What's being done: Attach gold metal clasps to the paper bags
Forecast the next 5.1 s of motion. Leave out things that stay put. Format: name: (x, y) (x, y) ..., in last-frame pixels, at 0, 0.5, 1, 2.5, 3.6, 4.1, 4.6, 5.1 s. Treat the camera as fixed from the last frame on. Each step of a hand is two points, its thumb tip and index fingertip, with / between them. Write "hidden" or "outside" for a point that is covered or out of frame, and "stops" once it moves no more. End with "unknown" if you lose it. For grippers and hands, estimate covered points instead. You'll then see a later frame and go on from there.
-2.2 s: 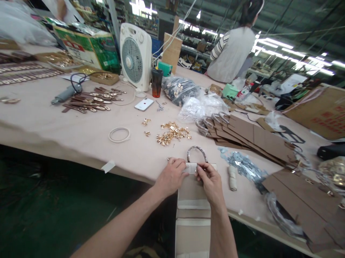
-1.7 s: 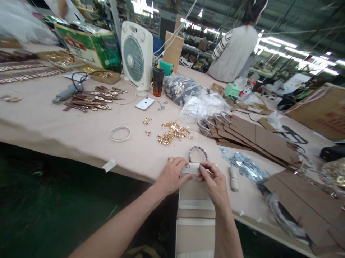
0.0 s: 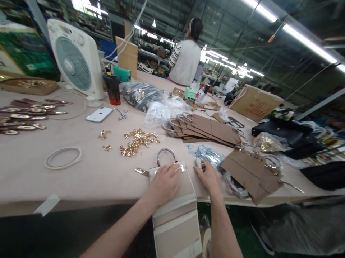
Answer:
tape-wrapped hand tool: (199, 165) (195, 165) (192, 170) (202, 182) (187, 171) (181, 169) (181, 165) (181, 160)
beige bag panel with loop handle: (175, 209) (175, 210) (172, 208) (178, 210) (170, 208) (167, 208) (169, 208) (171, 208)
left hand: (177, 185)/(182, 173) (184, 184)/(184, 171) (184, 183)/(184, 170) (180, 176)/(184, 169) (178, 174)/(176, 172) (177, 174)/(176, 172) (180, 178)/(179, 165) (181, 179)/(178, 166)
right hand: (197, 167)/(200, 162) (205, 156)/(200, 157) (205, 163)/(199, 171) (186, 168)/(185, 170) (198, 162)/(194, 170) (187, 160)/(185, 171) (186, 151)/(183, 161) (183, 142)/(183, 150)

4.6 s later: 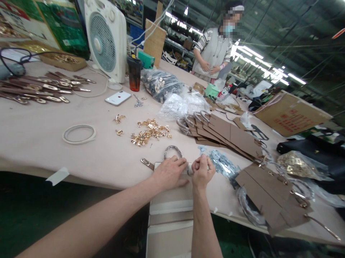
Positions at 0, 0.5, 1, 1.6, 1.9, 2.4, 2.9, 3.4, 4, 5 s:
tape-wrapped hand tool: (193, 169) (194, 164) (200, 170) (195, 171) (213, 184) (190, 180) (185, 178) (178, 174) (187, 166) (183, 167)
beige bag panel with loop handle: (171, 211) (173, 212) (174, 212) (173, 212) (176, 215) (168, 216) (165, 214) (164, 213) (169, 213) (171, 212)
left hand: (188, 181)/(189, 167) (189, 183)/(188, 168) (189, 183)/(190, 167) (189, 183)/(188, 168) (187, 184)/(189, 163) (175, 176)/(178, 170) (175, 174)/(177, 171) (174, 174)/(175, 173) (176, 175)/(179, 167) (178, 180)/(178, 169)
right hand: (201, 154)/(196, 164) (200, 143)/(197, 152) (213, 158)/(207, 168) (204, 159)/(200, 170) (236, 176)/(227, 184) (207, 171)/(201, 182) (202, 172)/(195, 181) (192, 165)/(187, 176) (201, 148)/(196, 158) (194, 156)/(191, 169)

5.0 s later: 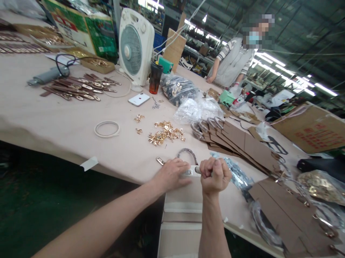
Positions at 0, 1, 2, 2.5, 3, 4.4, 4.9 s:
tape-wrapped hand tool: (201, 170) (190, 176) (195, 172) (198, 170) (197, 172) (218, 199) (219, 178)
beige bag panel with loop handle: (183, 211) (180, 213) (181, 213) (183, 213) (181, 213) (187, 217) (188, 218)
left hand: (192, 182)/(191, 171) (190, 183)/(192, 171) (191, 184)/(192, 171) (191, 184)/(191, 172) (189, 183)/(192, 172) (175, 176)/(178, 171) (173, 180)/(179, 173)
right hand: (212, 160)/(208, 172) (204, 169)/(199, 180) unknown

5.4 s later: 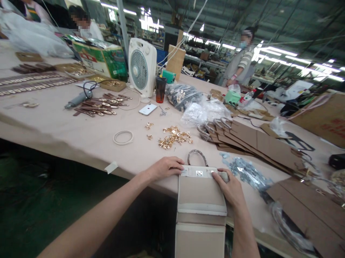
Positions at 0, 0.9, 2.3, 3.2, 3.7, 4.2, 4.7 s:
tape-wrapped hand tool: (223, 176) (229, 176) (230, 176) (230, 177) (231, 176) (230, 177) (236, 174)
left hand: (182, 173)/(186, 172) (188, 170)/(191, 171) (188, 179)/(190, 172) (187, 175)/(189, 172) (188, 180)/(189, 173) stops
right hand: (215, 174)/(218, 172) (223, 171)/(222, 175) (223, 171)/(222, 176) (223, 171)/(222, 176) (223, 171)/(222, 177) (224, 171)/(222, 177) (231, 169)/(234, 167)

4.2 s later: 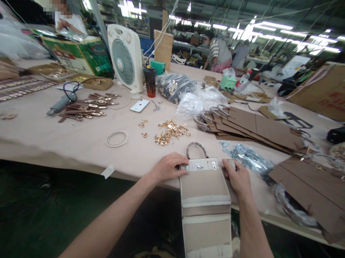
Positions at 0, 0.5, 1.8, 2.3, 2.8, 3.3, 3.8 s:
tape-wrapped hand tool: (232, 166) (238, 162) (237, 173) (237, 173) (237, 173) (222, 162) (193, 175)
right hand: (225, 160)/(224, 166) (232, 158)/(235, 155) (188, 174)/(186, 169) (186, 173)/(185, 170) (239, 168)/(253, 164) (240, 155)/(227, 150) (208, 168)/(200, 174)

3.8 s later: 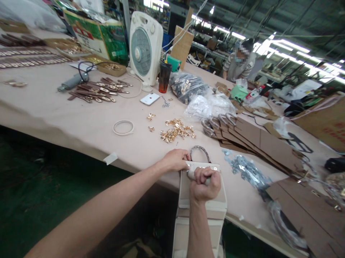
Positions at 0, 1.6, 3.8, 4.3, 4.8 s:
tape-wrapped hand tool: (198, 177) (188, 165) (233, 187) stops
beige bag panel with loop handle: (201, 209) (199, 209) (207, 217) stops
strip of white tape: (111, 158) (111, 158) (111, 158) (109, 161) (129, 171)
left hand: (187, 169)/(189, 162) (190, 178)/(187, 166) (156, 182)/(156, 178) (90, 168)/(99, 164) (120, 171)/(121, 172)
right hand: (214, 173)/(205, 178) (197, 147)/(193, 156) unknown

